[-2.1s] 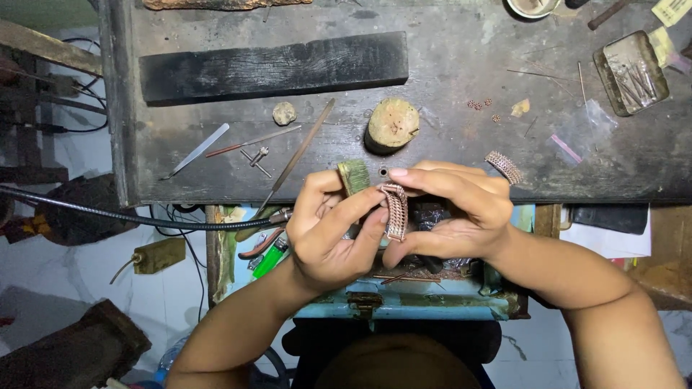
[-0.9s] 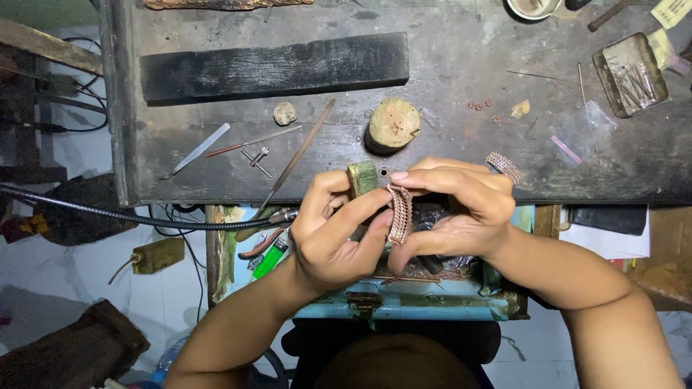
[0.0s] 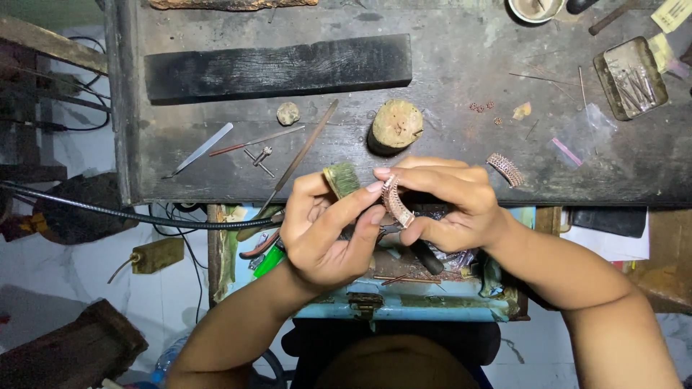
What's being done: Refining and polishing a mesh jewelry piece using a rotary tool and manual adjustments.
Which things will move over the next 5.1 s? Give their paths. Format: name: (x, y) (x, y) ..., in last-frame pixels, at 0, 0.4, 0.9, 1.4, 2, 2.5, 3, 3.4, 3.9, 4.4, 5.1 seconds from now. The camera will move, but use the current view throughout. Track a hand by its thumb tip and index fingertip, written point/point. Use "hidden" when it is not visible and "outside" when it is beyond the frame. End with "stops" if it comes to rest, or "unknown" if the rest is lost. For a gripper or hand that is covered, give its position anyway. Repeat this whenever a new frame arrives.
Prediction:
curved mesh jewelry piece: (395, 202) (389, 193) (390, 189) (387, 185) (390, 193) (392, 205) (398, 203) (398, 205) (398, 206) (411, 210) (409, 215)
greenish brass wire brush: (343, 180) (339, 179) (341, 174) (333, 170) (340, 178) (334, 176) (336, 178) (336, 180) (337, 180) (353, 179) (379, 175)
left hand: (374, 206)/(374, 187) (372, 207)/(368, 187) (372, 197)/(375, 178) (380, 200)/(365, 173) (386, 203)/(375, 184) (373, 208)/(371, 187) (377, 215)/(366, 191) (380, 217)/(366, 195) (378, 216)/(365, 195) (382, 205)/(376, 194) (390, 202)/(394, 201)
right hand: (405, 241)/(385, 178) (408, 223)/(378, 184) (395, 215)/(381, 178) (402, 197)/(372, 186) (407, 200)/(374, 194) (422, 197)/(390, 217) (415, 224)/(386, 193) (413, 221)/(383, 192) (420, 220)/(383, 191) (439, 259)/(392, 191) (403, 200)/(399, 200)

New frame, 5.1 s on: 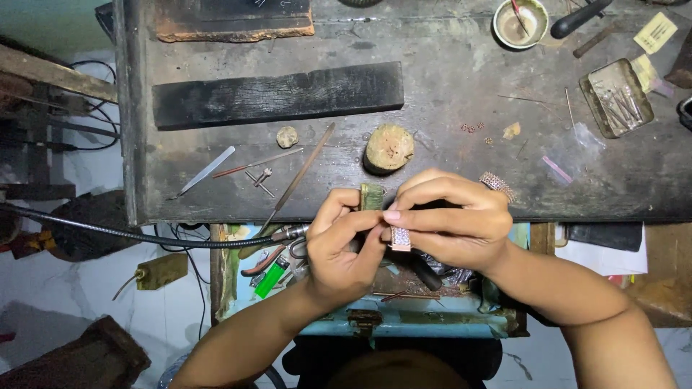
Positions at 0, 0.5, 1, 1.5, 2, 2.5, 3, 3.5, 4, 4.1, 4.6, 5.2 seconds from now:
curved mesh jewelry piece: (400, 237) (402, 225) (390, 213) (393, 216) (395, 214) (413, 202) (422, 202) (415, 199) (397, 206) (392, 215) (367, 255) (378, 266)
greenish brass wire brush: (372, 198) (332, 206) (331, 217) (328, 216) (325, 214) (398, 279) (394, 276) (391, 274) hidden hidden hidden hidden
left hand: (382, 224)/(386, 223) (378, 233)/(361, 209) (358, 225)/(355, 219) (359, 226)/(356, 221) (362, 226)/(355, 218) (408, 303)/(428, 291) (380, 275)/(414, 268) (402, 243)/(394, 237) (407, 240)/(396, 241) (413, 237)/(402, 238) (455, 234)/(444, 236) (511, 233)/(500, 234)
right hand: (394, 222)/(390, 223) (403, 213)/(401, 210) (401, 213)/(407, 207) (408, 215)/(424, 215) (405, 218)/(427, 210) (428, 210)/(451, 201) (438, 206)/(460, 198) (418, 202)/(447, 190) (405, 208)/(426, 202) (398, 221)/(416, 220) (383, 299)/(381, 270) (385, 299)/(381, 254)

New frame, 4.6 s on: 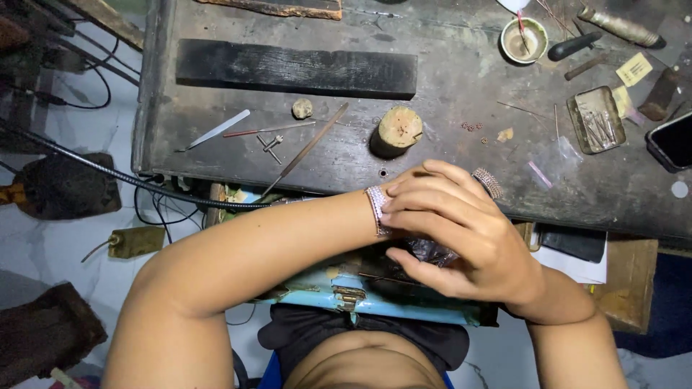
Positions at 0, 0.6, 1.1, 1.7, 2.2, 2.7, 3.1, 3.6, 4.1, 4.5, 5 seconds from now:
curved mesh jewelry piece: (377, 211) (385, 223) (378, 227) (375, 238) (375, 241) (378, 246) (382, 258) (381, 256) (387, 240) (395, 221) (396, 232)
left hand: (447, 219)/(436, 221) (495, 227)/(485, 228) (559, 240)/(545, 241) (565, 259)/(549, 261) (553, 263)/(539, 266) (529, 245)/(516, 249) (428, 192)/(423, 199) (463, 219)/(454, 229) (403, 237)/(423, 222) (292, 232)/(300, 216) (289, 218)/(293, 215)
right hand: (386, 253)/(389, 224) (387, 254)/(390, 211) (374, 252)/(402, 176) (370, 263)/(406, 178) (367, 267)/(414, 175) (371, 266)/(417, 185) (382, 275)/(429, 219) (378, 274)/(426, 211) (381, 246)/(437, 203) (390, 231)/(446, 188) (383, 264)/(418, 194)

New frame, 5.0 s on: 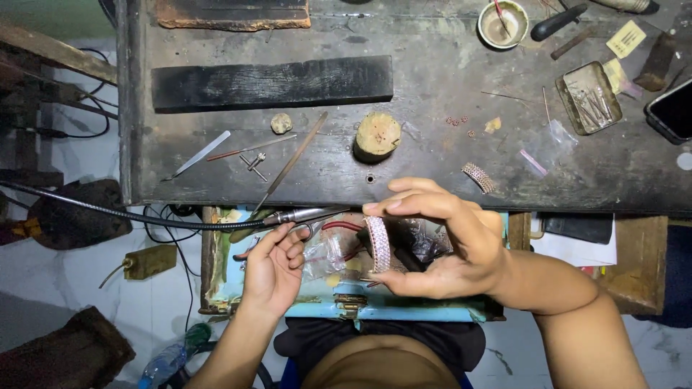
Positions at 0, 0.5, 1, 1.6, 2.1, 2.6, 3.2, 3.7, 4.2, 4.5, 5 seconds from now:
curved mesh jewelry piece: (378, 244) (383, 249) (389, 219) (400, 172) (406, 152) (419, 166) (418, 171) (411, 147) (402, 151) (388, 170) (377, 146)
silver rotary tool handpiece with flexible shaft: (296, 216) (299, 219) (303, 219) (317, 238) (325, 221) (326, 228) (325, 247) (302, 250) (264, 163) (286, 178) (315, 119)
left hand: (285, 229)/(290, 225) (284, 225)/(286, 228) (301, 225)/(294, 229) (300, 237)/(292, 227) (304, 234)/(296, 225) (303, 233)/(296, 225) (321, 243)/(290, 225) (299, 243)/(274, 221) (285, 158)/(206, 116) (324, 177)/(261, 134) (347, 138)/(274, 121)
right hand: (370, 277)/(396, 203) (373, 283)/(393, 205) (404, 246)/(390, 200) (417, 194)/(398, 164) (426, 169)/(401, 131) (443, 179)/(406, 141) (446, 192)/(409, 150) (405, 183)/(414, 130) (382, 177)/(407, 130) (369, 195)/(388, 155) (362, 165)/(378, 125)

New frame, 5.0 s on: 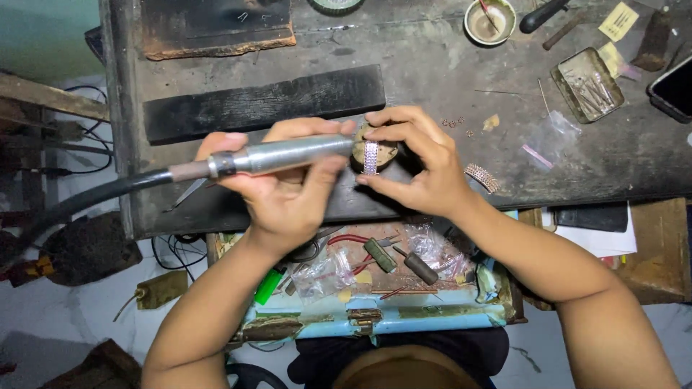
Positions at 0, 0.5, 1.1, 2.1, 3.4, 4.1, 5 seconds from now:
silver rotary tool handpiece with flexible shaft: (283, 155) (274, 171) (289, 171) (290, 171) (284, 173) (275, 159) (246, 169)
left hand: (337, 154)/(257, 147) (319, 166)/(254, 153) (335, 166)/(276, 160) (335, 162)/(278, 159) (328, 161)/(268, 152) (317, 153)/(262, 144) (234, 197)/(239, 195)

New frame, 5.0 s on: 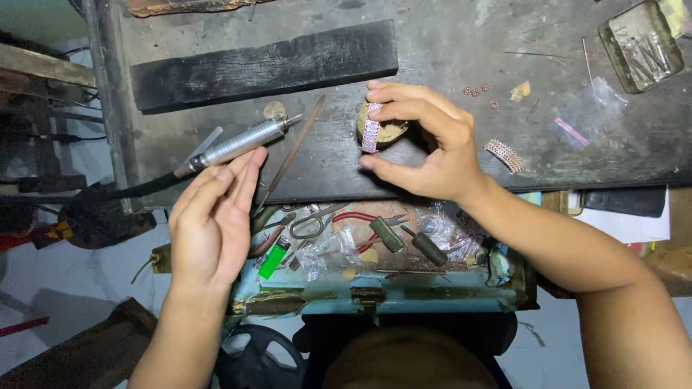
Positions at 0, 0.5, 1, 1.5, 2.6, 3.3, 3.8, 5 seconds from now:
dark-handled pointed hand tool: (428, 249) (423, 244) (372, 217) (299, 130) (315, 162) (332, 152) (345, 150) hidden
left hand: (228, 174)/(233, 173) (419, 267)/(438, 264) (374, 230)/(352, 201) (327, 141)/(298, 97) (351, 161)/(334, 135) (359, 156)/(326, 151) (336, 156)/(342, 156) (360, 144)/(366, 144)
right hand: (358, 161)/(374, 117) (368, 142)/(375, 115) (369, 141)/(377, 117) (360, 155)/(376, 115) (358, 154)/(373, 118) (357, 154)/(374, 118) (359, 151)/(375, 117) (362, 147)/(381, 116)

